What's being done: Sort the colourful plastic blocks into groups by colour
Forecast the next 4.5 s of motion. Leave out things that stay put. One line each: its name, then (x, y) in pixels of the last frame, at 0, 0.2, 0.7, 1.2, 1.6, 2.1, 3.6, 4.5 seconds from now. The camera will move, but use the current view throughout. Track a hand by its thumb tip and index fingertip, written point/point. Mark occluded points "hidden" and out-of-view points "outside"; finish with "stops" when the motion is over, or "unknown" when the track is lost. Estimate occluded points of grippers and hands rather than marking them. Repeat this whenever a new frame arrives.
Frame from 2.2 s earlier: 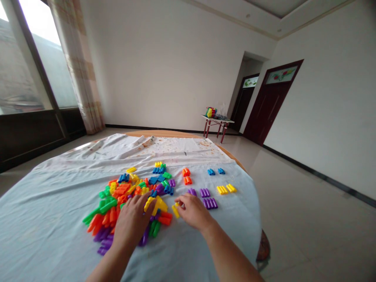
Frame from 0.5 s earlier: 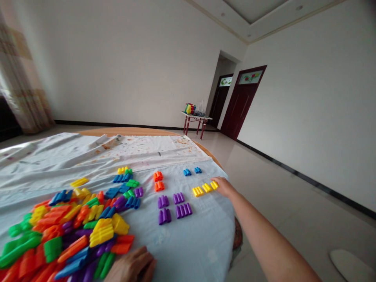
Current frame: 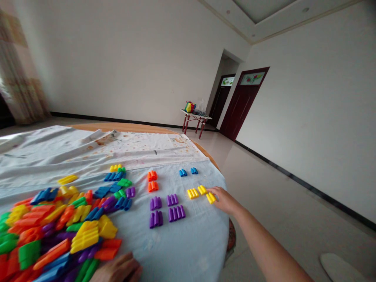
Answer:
yellow four-tube block: (85, 237) (85, 237) (85, 237) (85, 237) (86, 236) (114, 228) (192, 192) (191, 193)
right hand: (217, 201)/(205, 192) (217, 205)/(204, 193) (211, 205)/(205, 195) (166, 212)/(158, 207) (91, 252)/(84, 244) (122, 225)/(119, 219) (194, 196)/(191, 192) (195, 196)/(185, 189)

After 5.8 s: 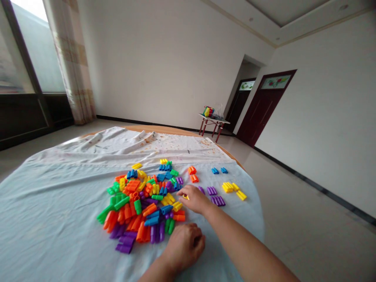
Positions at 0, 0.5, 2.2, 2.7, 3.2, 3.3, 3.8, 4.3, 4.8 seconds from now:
wide yellow block: (168, 200) (172, 195) (231, 180) (228, 183) (231, 185) (232, 185) (234, 186) stops
blue two-tube block: (152, 219) (152, 219) (152, 219) (152, 219) (152, 219) (152, 219) (152, 219) (157, 212) hidden
right hand: (180, 199)/(176, 196) (174, 197)/(169, 193) (233, 186)/(224, 179) (230, 192)/(221, 181) (230, 192)/(221, 181) (230, 192)/(220, 180) (184, 211)/(176, 202) (157, 218)/(153, 211) (174, 194)/(171, 189)

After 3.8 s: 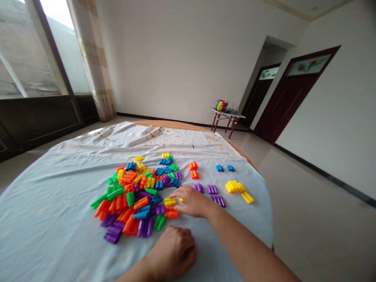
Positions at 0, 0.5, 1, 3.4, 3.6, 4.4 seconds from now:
blue two-tube block: (142, 213) (149, 206) hidden (234, 175) stops
right hand: (175, 208)/(168, 199) (147, 212)/(145, 205) (168, 189)/(167, 184) (237, 172)/(234, 168) (218, 170)/(215, 166) (173, 184)/(168, 179)

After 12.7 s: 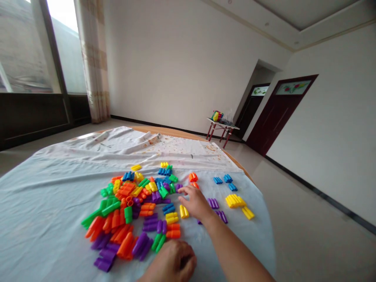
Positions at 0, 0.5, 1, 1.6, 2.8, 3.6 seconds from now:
left hand: (190, 262)/(186, 272) (188, 266)/(183, 270) (187, 269)/(185, 275) (188, 272)/(192, 275) (189, 281)/(193, 281) (194, 276)/(207, 266)
right hand: (180, 198)/(176, 192) (155, 197)/(156, 183) (156, 229)/(150, 218) (128, 221)/(122, 208) (140, 230)/(132, 217) (132, 244)/(139, 219)

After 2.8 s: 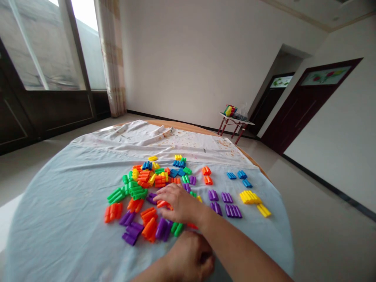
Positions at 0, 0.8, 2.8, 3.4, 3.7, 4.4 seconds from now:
small orange block: hidden (161, 205) (219, 180) (211, 176) stops
left hand: (205, 263)/(208, 264) (210, 259)/(222, 252) (207, 255)/(203, 256) (205, 255)/(203, 258) (206, 255)/(203, 258) (206, 265)/(207, 269)
right hand: (160, 212)/(153, 201) (153, 224)/(158, 204) (221, 185)/(219, 178) (214, 181)/(208, 172) (213, 182)/(207, 173) (168, 206)/(163, 198)

